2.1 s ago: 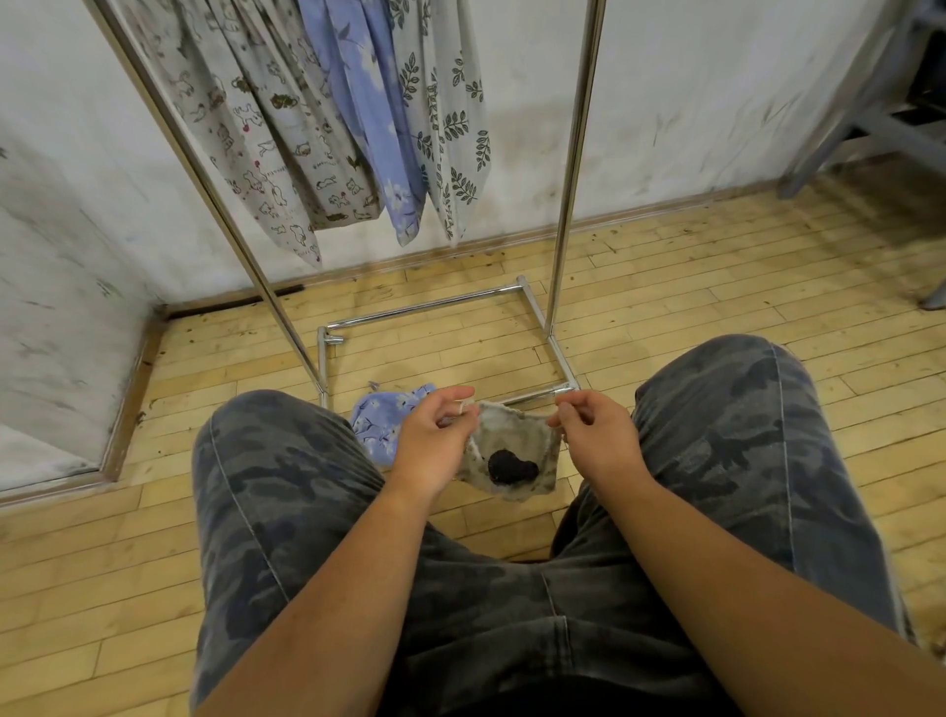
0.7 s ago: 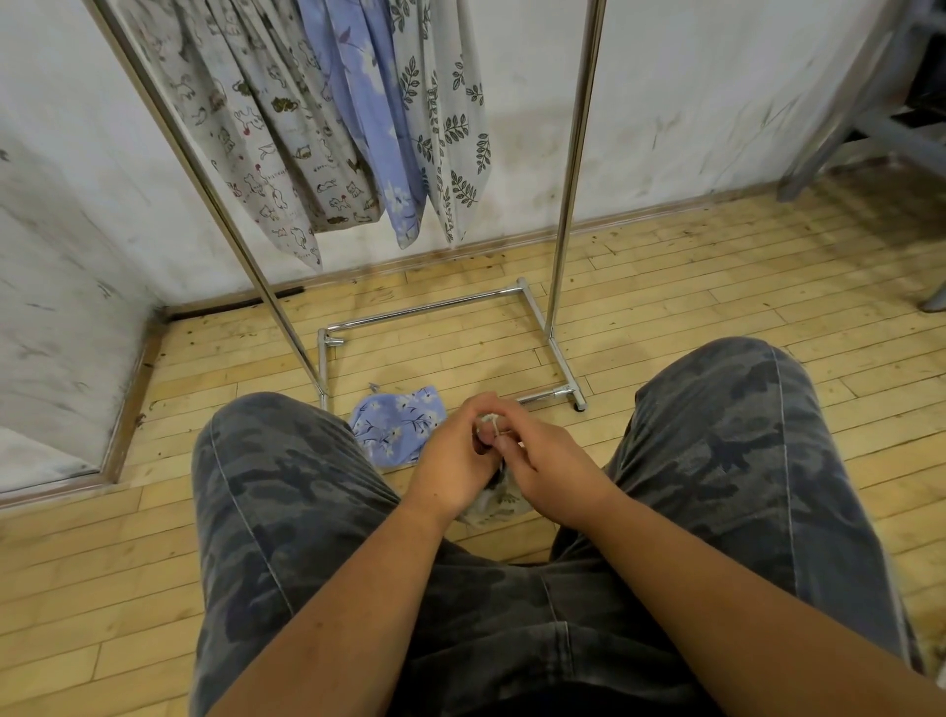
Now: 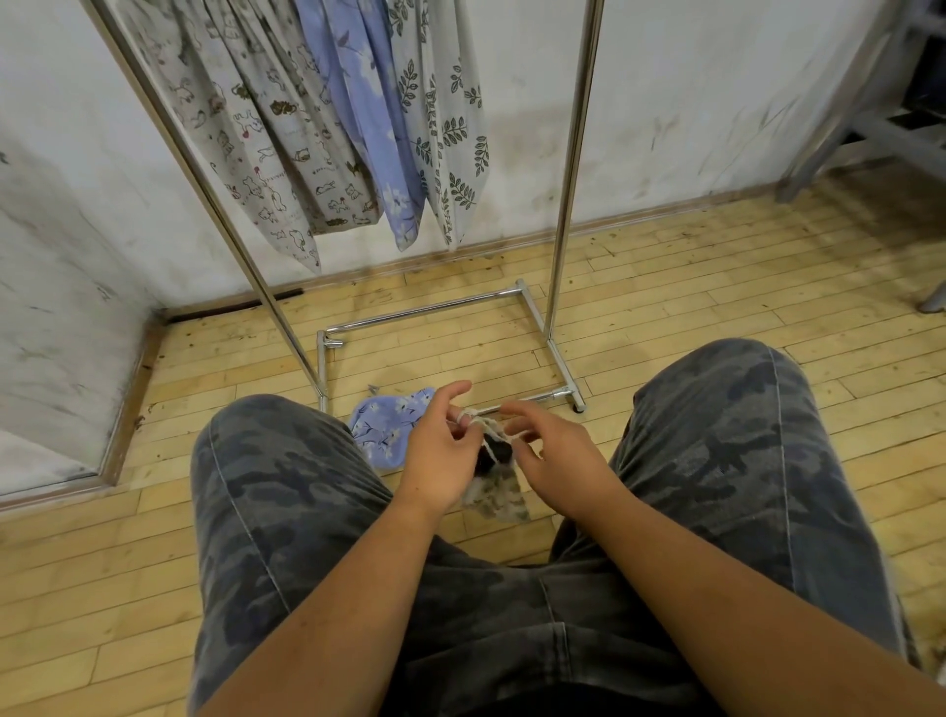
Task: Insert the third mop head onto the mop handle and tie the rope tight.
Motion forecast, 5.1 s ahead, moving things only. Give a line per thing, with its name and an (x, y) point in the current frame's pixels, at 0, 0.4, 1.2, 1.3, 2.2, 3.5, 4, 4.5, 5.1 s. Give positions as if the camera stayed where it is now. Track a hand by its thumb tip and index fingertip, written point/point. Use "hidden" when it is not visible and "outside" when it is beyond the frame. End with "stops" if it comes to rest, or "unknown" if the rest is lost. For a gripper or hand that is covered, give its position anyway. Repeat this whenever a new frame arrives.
white leaf-print drawstring bag with a black pump inside: (497, 480) (477, 489) (504, 510) (503, 511) (516, 518) (536, 499) (514, 482) (497, 429) (515, 309)
left hand: (476, 417)/(471, 381) (484, 420)/(475, 383) (515, 444)/(516, 401) (516, 444)/(518, 400) (502, 439)/(494, 456) (535, 426)/(565, 389) (517, 387)/(532, 346) (475, 309)/(482, 261) (478, 112)/(479, 70)
right hand: (515, 440)/(501, 405) (516, 443)/(516, 411) (506, 464)/(502, 428) (508, 461)/(500, 426) (511, 463)/(513, 442) (516, 457)/(512, 456) (503, 406)/(486, 405) (500, 324)/(495, 355) (520, 129)/(505, 166)

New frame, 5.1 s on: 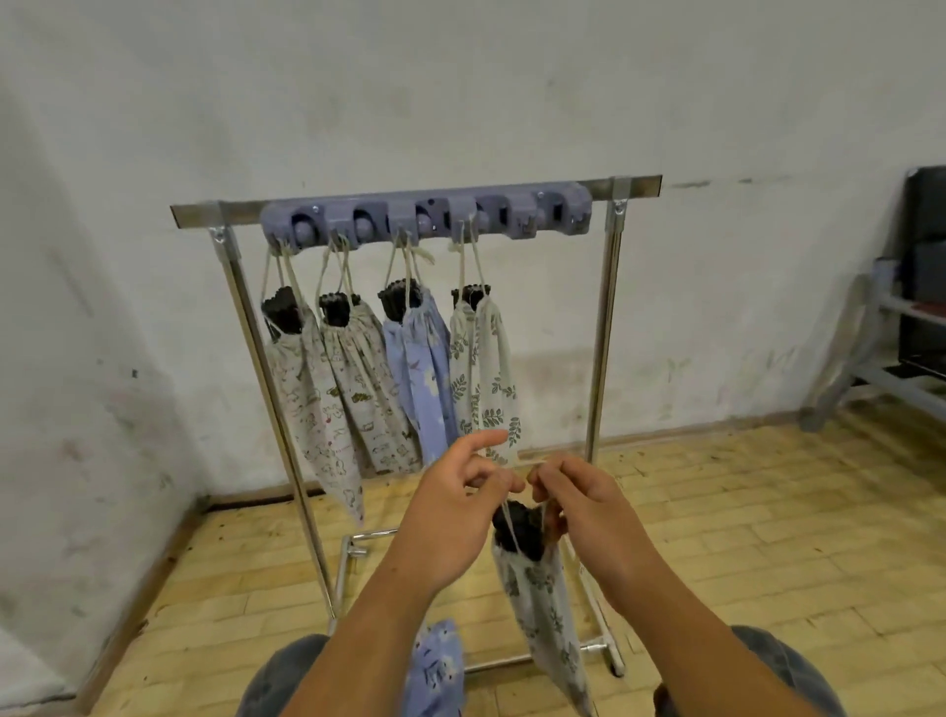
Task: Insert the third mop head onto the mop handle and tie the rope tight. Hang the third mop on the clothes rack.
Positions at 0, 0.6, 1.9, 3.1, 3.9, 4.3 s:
white leaf-print drawstring bag with a black pump inside: (540, 599) (520, 432) (541, 355) (548, 416) stops
left hand: (510, 459)/(511, 425) (491, 307)/(499, 281) (521, 233)/(521, 231) (474, 508)/(479, 501) (443, 619)/(440, 610) (421, 664)/(411, 651)
right hand: (543, 462)/(530, 490) (530, 311)/(511, 324) (535, 252)/(523, 250) (520, 516)/(523, 526) (554, 652)/(558, 660) (565, 705)/(568, 713)

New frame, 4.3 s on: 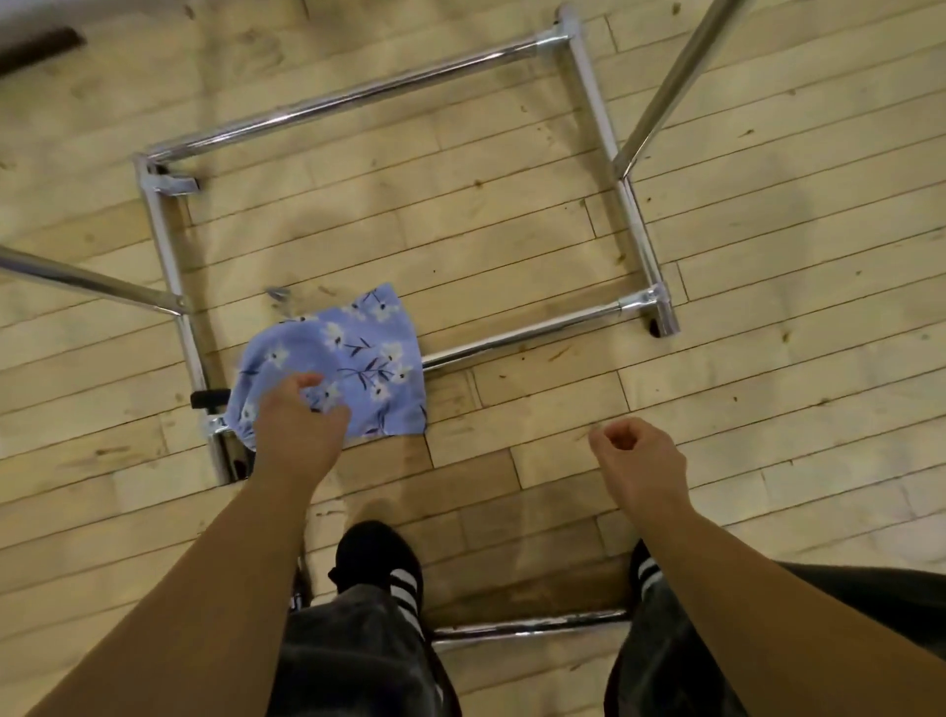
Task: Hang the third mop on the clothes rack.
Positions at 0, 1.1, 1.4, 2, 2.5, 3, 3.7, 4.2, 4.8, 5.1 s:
blue floral drawstring bag: (337, 373) (405, 393) (453, 408) (508, 464) (541, 504) (550, 512) (560, 476) (533, 475) (540, 524) (552, 545)
left hand: (344, 401)/(322, 377) (376, 401)/(356, 410) (437, 404)/(429, 432) outside outside/(619, 694) outside outside (532, 704)/(579, 658) outside outside
right hand: (593, 430)/(595, 436) (540, 450)/(539, 454) (458, 581)/(485, 492) outside/(561, 657) outside outside outside outside outside outside

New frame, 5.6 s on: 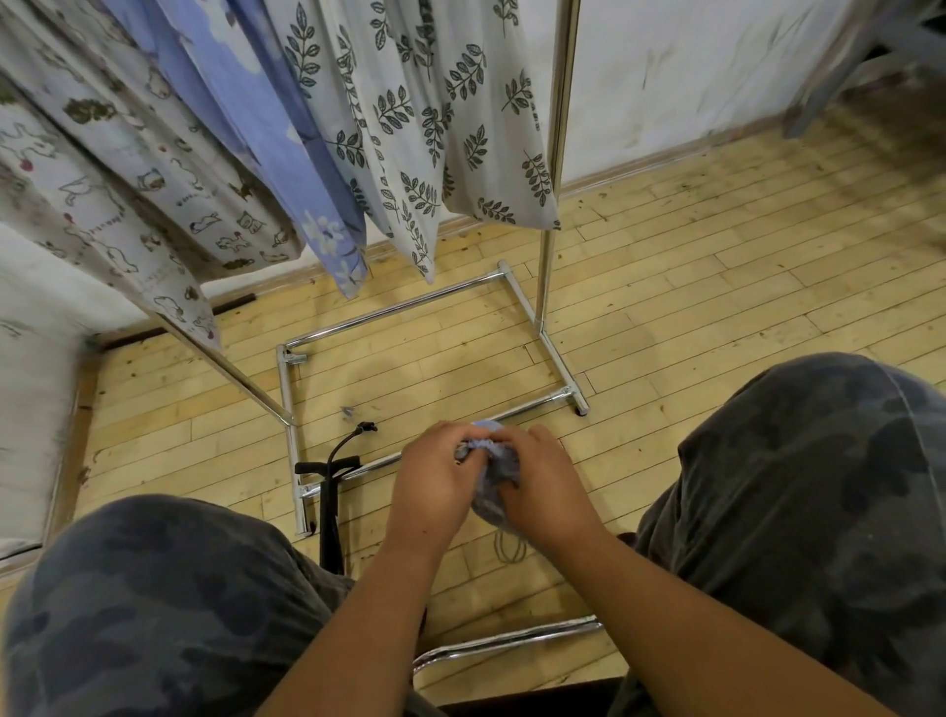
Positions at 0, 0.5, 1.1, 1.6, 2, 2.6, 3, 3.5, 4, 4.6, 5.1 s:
blue floral drawstring bag: (492, 470) (490, 483) (490, 480) (485, 470) (469, 455) (481, 461) (466, 462) (468, 476) (473, 476) (473, 495) (471, 485)
left hand: (482, 446)/(495, 432) (427, 460)/(441, 459) (464, 465)/(467, 440) (436, 467)/(440, 436) (405, 461)/(411, 434) (407, 453)/(419, 421) (407, 445)/(416, 419) (434, 450)/(441, 444) (437, 477)/(441, 460) (446, 499)/(450, 485) (444, 496)/(447, 478)
right hand: (502, 471)/(478, 430) (551, 456)/(541, 451) (538, 482)/(518, 472) (529, 482)/(518, 428) (537, 468)/(510, 419) (529, 485)/(522, 418) (506, 491)/(502, 424) (491, 506)/(495, 454) (514, 449)/(513, 460) (540, 474)/(554, 476) (526, 458)/(531, 460)

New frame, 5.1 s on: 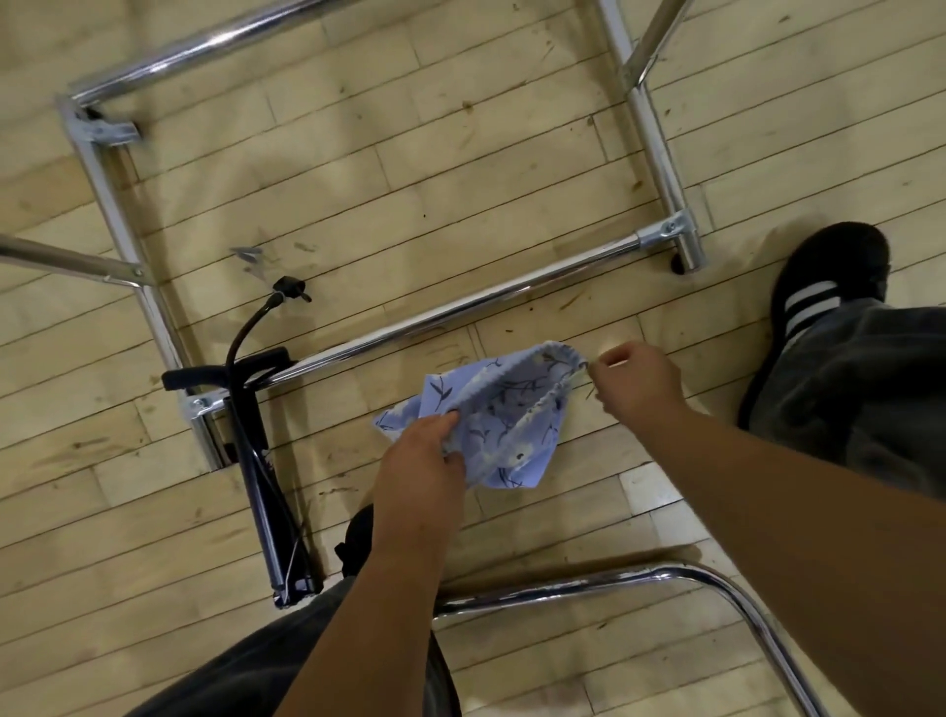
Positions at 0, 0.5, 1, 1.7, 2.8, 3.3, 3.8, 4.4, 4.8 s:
blue floral drawstring bag: (492, 414) (507, 476) (513, 513) (395, 506) outside (83, 450) (94, 428) (53, 381) outside
black hand pump with hose: (266, 485) (266, 485) (266, 485) (266, 485) (266, 485) (266, 485) (260, 506) (370, 444) (494, 492)
left hand: (449, 445)/(451, 404) (449, 504)/(451, 439) (436, 544)/(444, 476) (233, 512)/(270, 441) outside (17, 481)/(36, 449) (36, 447)/(42, 419) outside unknown
right hand: (588, 364)/(595, 366) (613, 406)/(613, 410) (587, 525)/(578, 493) (494, 528)/(496, 435) (241, 530)/(233, 490) (243, 535)/(235, 483) (253, 502)/(231, 447) (336, 436)/(334, 409) (444, 506)/(426, 462)

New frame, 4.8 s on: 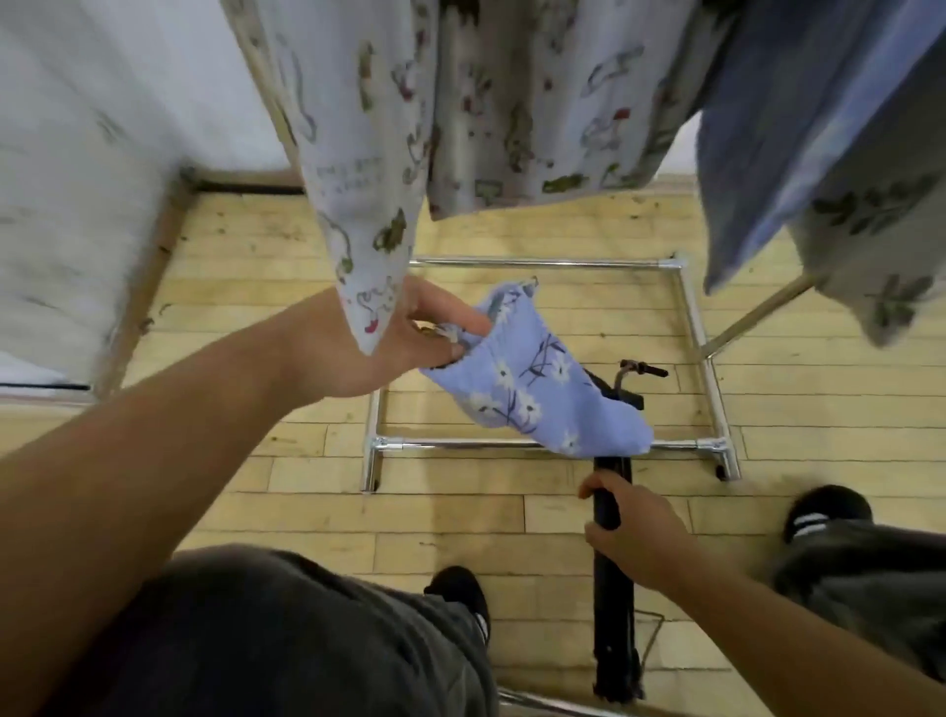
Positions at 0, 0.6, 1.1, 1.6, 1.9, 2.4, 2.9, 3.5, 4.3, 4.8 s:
blue floral drawstring bag: (529, 378) (744, 620) (614, 625) (629, 610) (629, 582) (590, 611) (699, 600) (735, 649) (752, 667) (689, 586)
black hand pump with hose: (612, 532) outside outside outside outside outside outside outside (748, 658) outside
left hand: (452, 348)/(493, 327) (657, 597)/(686, 541) (576, 603)/(610, 581) (610, 592)/(619, 596) (601, 567)/(584, 511) (585, 582)/(595, 511) (618, 634)/(666, 561) (649, 665)/(700, 602) (688, 689)/(762, 644) (580, 580)/(649, 532)
right hand: (583, 528)/(580, 498) (769, 677)/(786, 646) outside outside/(738, 634) outside/(776, 646) outside/(755, 663) outside/(695, 608) (720, 704)/(696, 591) (731, 654)/(732, 537) (653, 698)/(653, 558)

